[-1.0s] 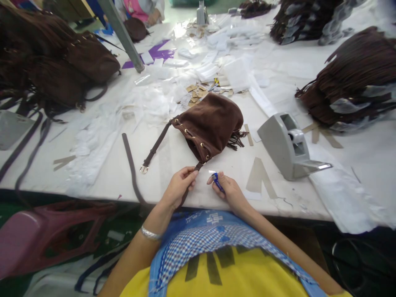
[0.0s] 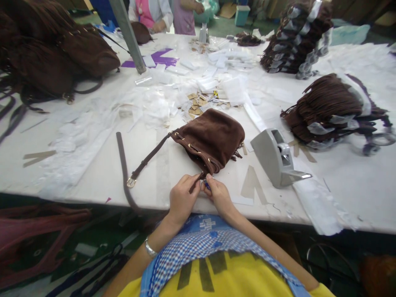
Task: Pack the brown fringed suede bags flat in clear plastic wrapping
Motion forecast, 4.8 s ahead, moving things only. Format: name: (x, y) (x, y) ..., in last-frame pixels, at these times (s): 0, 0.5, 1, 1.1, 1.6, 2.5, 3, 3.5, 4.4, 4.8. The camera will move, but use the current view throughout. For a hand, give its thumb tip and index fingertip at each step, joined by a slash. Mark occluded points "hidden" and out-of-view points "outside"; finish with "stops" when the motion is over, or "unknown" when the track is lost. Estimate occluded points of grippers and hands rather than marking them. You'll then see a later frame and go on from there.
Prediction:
blue lighter: (207, 186) (206, 186) (206, 185) (206, 185) (206, 185) (205, 187) (212, 183) (217, 175) (209, 178) (209, 178)
left hand: (198, 182)/(202, 176) (198, 183)/(201, 178) (198, 183)/(201, 178) (198, 183)/(201, 178) (197, 182)/(200, 178) (200, 185)/(204, 180) (201, 187)/(200, 176) (199, 183)/(200, 180) (202, 176)/(205, 181) (203, 177)/(205, 180)
right hand: (208, 175)/(205, 191) (207, 176)/(203, 191) (208, 176)/(204, 191) (208, 176)/(204, 190) (208, 176)/(204, 191) (207, 178)/(207, 194) (216, 178)/(210, 192) (221, 168)/(212, 178) (212, 171)/(207, 188) (213, 170)/(208, 188)

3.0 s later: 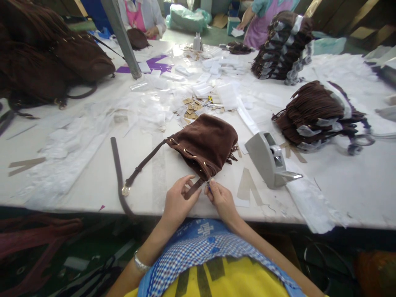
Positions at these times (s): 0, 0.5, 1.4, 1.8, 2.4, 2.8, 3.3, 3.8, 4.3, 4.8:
blue lighter: (209, 186) (213, 178) (205, 181) (205, 181) (205, 183) (205, 183) (208, 183) (216, 181) (231, 169) (211, 167)
brown fringed suede bag with strap: (204, 145) (205, 145) (209, 136) (208, 137) (207, 138) (207, 138) (207, 139) (206, 141) (200, 136) (203, 133)
left hand: (198, 190)/(196, 179) (196, 186)/(197, 184) (199, 179)/(201, 185) (199, 180)/(201, 183) (201, 183)/(201, 181) (200, 183)/(200, 181) (202, 183)/(200, 180) (211, 180)/(209, 187) (166, 151)/(167, 147) (164, 135)/(165, 142)
right hand: (212, 181)/(207, 195) (217, 171)/(209, 181) (208, 174)/(204, 191) (209, 173)/(205, 192) (209, 175)/(205, 193) (210, 174)/(205, 193) (211, 175)/(207, 194) (222, 176)/(215, 186) (222, 166)/(220, 163) (206, 164)/(204, 165)

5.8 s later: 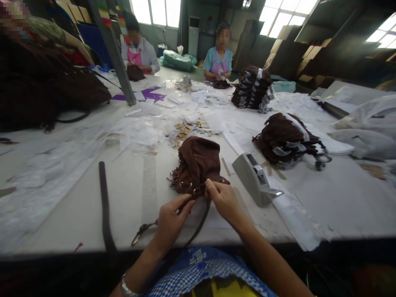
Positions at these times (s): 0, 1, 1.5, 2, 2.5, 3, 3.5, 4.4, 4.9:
blue lighter: (207, 186) hidden hidden hidden hidden (205, 186) (207, 187) (192, 191) (194, 191)
left hand: (194, 203)/(194, 198) (193, 204)/(194, 199) (194, 205)/(195, 199) (194, 205)/(196, 199) (194, 205)/(195, 199) (194, 204)/(195, 199) (185, 196)/(187, 200) (167, 191)/(172, 180) (172, 196)/(176, 186)
right hand: (208, 180)/(209, 199) (206, 181)/(209, 199) (208, 183)/(209, 200) (207, 183)/(209, 201) (206, 182)/(208, 199) (207, 182)/(210, 199) (201, 189)/(202, 191) (189, 194)/(187, 186) unknown

